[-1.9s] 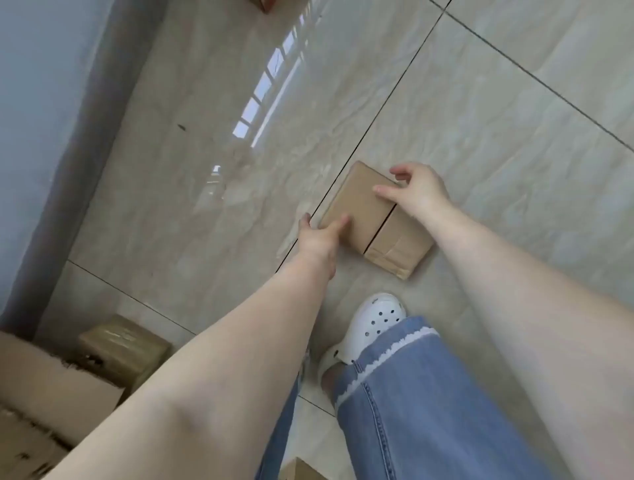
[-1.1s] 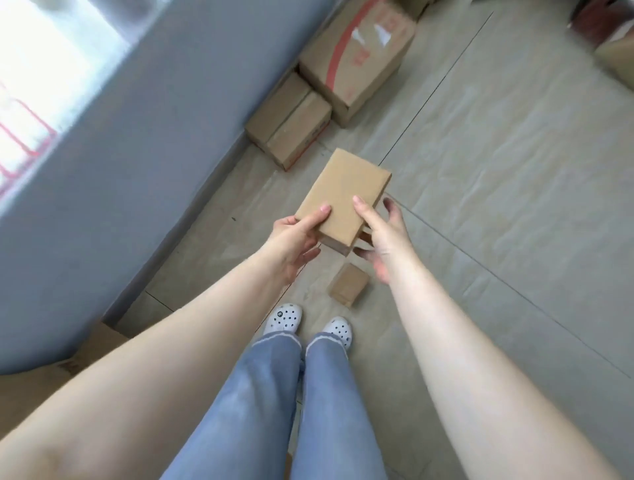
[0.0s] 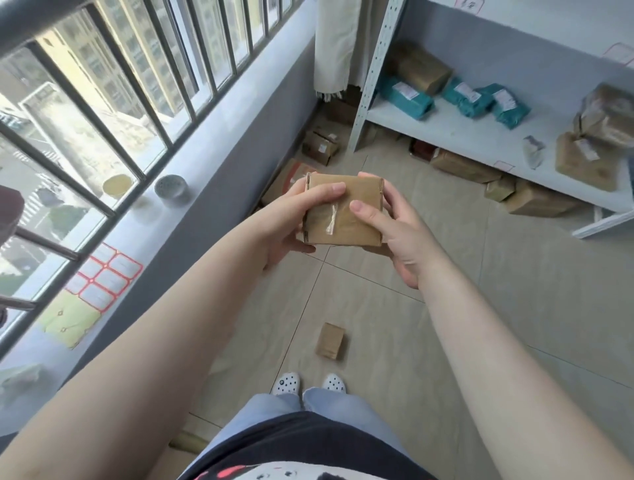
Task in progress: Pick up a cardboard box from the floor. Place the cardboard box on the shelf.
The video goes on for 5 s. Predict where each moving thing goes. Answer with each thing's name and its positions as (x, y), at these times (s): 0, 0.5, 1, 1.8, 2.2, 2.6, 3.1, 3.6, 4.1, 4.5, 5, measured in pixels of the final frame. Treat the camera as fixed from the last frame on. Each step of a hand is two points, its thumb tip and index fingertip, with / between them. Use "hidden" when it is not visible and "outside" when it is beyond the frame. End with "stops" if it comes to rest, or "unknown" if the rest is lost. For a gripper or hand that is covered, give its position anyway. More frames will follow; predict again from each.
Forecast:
small cardboard box with white shipping label: (343, 210) (337, 189) (346, 192) (329, 178) (333, 187) (355, 191) (419, 225) (554, 260) (616, 228) (610, 146) (603, 75)
left hand: (346, 189)/(341, 185) (335, 173)/(335, 188) (345, 175)/(338, 178) (345, 167)/(281, 186) (353, 197)/(303, 164) (355, 203)/(349, 183) (423, 230)/(420, 205) (561, 269)/(551, 247) (625, 234)/(611, 216) (617, 149)/(604, 140) (610, 75)/(601, 67)
right hand: (350, 203)/(357, 175) (334, 213)/(360, 152) (363, 170)/(369, 159) (356, 175)/(379, 172) (354, 196)/(372, 183) (369, 202)/(378, 181) (428, 231)/(435, 223) (573, 268)/(565, 261) outside/(623, 228) (631, 144)/(618, 148) (619, 70)/(609, 76)

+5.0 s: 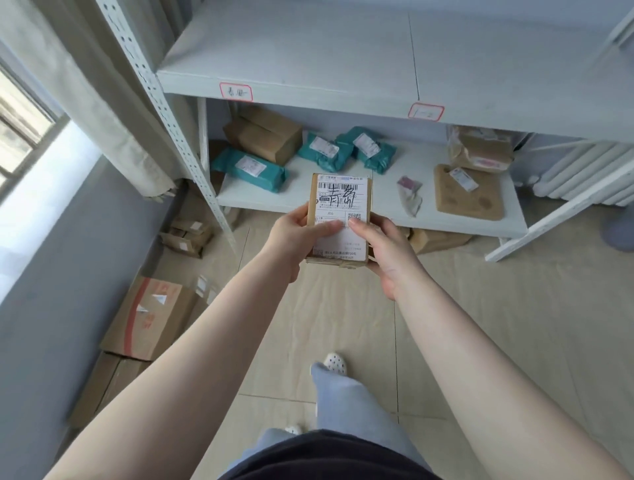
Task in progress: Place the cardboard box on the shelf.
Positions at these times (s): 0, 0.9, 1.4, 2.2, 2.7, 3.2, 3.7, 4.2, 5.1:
small cardboard box with white shipping label: (340, 219) (314, 55) (318, 10) outside outside outside outside outside outside
left hand: (343, 224)/(337, 206) (312, 51)/(309, 40) (317, 8)/outside outside outside outside outside outside outside
right hand: (350, 218)/(357, 210) (319, 49)/(327, 56) (322, 5)/(334, 9) outside outside outside outside outside outside

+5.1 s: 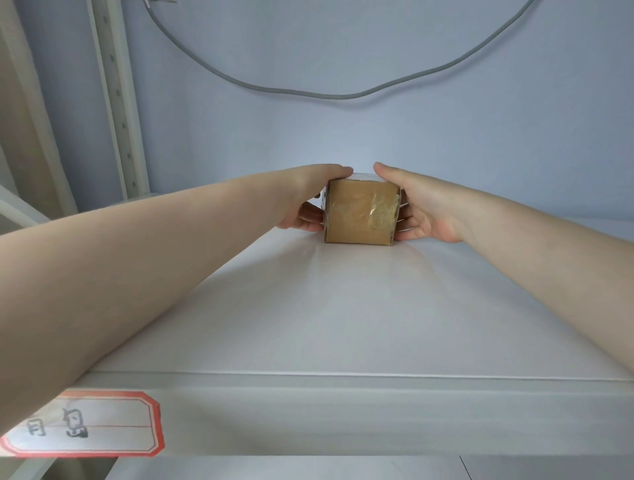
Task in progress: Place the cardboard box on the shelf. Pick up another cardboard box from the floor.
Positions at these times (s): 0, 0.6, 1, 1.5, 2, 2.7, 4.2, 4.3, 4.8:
small cardboard box with white shipping label: (362, 209) (365, 209) (367, 208) (366, 208) (367, 208) (398, 288) hidden hidden hidden
left hand: (355, 171)/(332, 191) (363, 212)/(340, 207) (367, 209)/(340, 202) (370, 207)/(337, 199) (375, 201)/(328, 193) (293, 245)/(300, 208) unknown
right hand: (371, 170)/(367, 203) (367, 211)/(373, 210) (370, 209)/(375, 211) (369, 208)/(375, 210) (375, 206)/(388, 205) (431, 262)/(393, 247) unknown

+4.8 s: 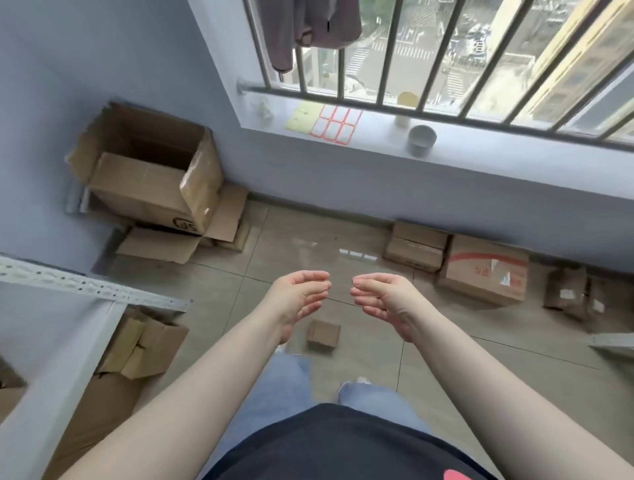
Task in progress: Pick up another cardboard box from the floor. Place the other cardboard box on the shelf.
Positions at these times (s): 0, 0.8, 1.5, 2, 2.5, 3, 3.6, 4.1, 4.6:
small taped cardboard box with scribbled label: (323, 335) (323, 335) (323, 335) (323, 335) (326, 337) (350, 329) (377, 296) (384, 291) (394, 293)
left hand: (329, 285)/(330, 277) (306, 262)/(309, 262) (330, 314)/(329, 311) (333, 326)/(334, 318) (331, 330)/(326, 324) (353, 323)/(350, 310) (386, 287)/(421, 272) (362, 282)/(453, 264) (389, 276)/(431, 301)
right hand: (352, 282)/(351, 282) (322, 308)/(320, 308) (332, 354)/(328, 358) (329, 339)/(326, 353) (326, 337)/(323, 337) (352, 330)/(348, 340) (387, 297)/(394, 311) (408, 297)/(394, 289) (393, 282)/(436, 311)

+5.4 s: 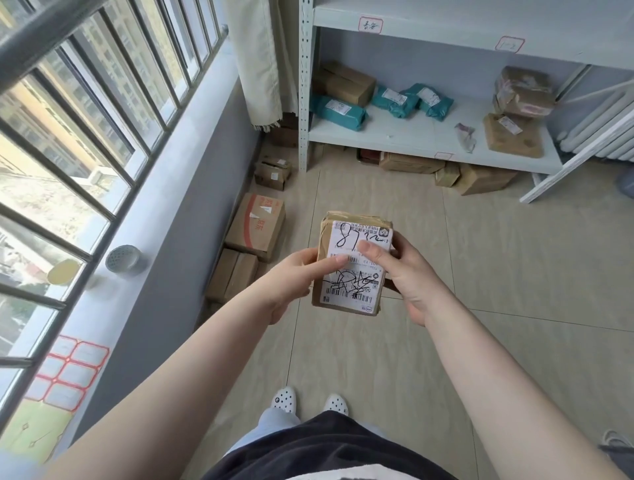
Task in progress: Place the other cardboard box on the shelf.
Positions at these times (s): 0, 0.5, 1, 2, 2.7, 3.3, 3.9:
small taped cardboard box with scribbled label: (353, 264) (349, 283) (343, 261) (337, 258) (376, 259) (395, 210) (418, 123)
left hand: (355, 258)/(348, 260) (351, 274)/(339, 259) (347, 250)/(276, 245) (346, 261)/(337, 241) (372, 265)/(361, 243) (391, 217)/(386, 208) (415, 128)/(409, 126)
right hand: (357, 245)/(359, 233) (353, 268)/(355, 240) (355, 258)/(377, 250) (352, 264)/(357, 252) (385, 262)/(379, 260) (405, 210)/(399, 212) (426, 122)/(421, 125)

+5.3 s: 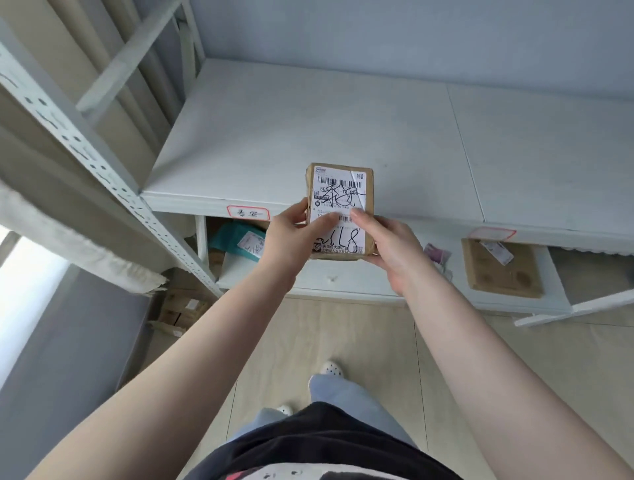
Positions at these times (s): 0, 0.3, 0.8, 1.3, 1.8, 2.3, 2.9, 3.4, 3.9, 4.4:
small taped cardboard box with scribbled label: (340, 211) (339, 167) (340, 125) (358, 118) (359, 113) (364, 102) (364, 97) stops
left hand: (334, 216)/(333, 205) (334, 171)/(334, 162) (339, 123)/(331, 125) (356, 117)/(353, 121) (364, 112)/(335, 118) (360, 126)/(348, 99) (358, 121)/(353, 96) (359, 119)/(351, 94) (361, 115)/(340, 93) (358, 116)/(339, 100)
right hand: (350, 211)/(344, 215) (346, 165)/(342, 175) (348, 119)/(346, 125) (365, 106)/(367, 119) (368, 105)/(368, 118) (363, 121)/(372, 113) (363, 116)/(372, 107) (364, 119)/(374, 107) (365, 115)/(380, 101) (368, 118)/(391, 106)

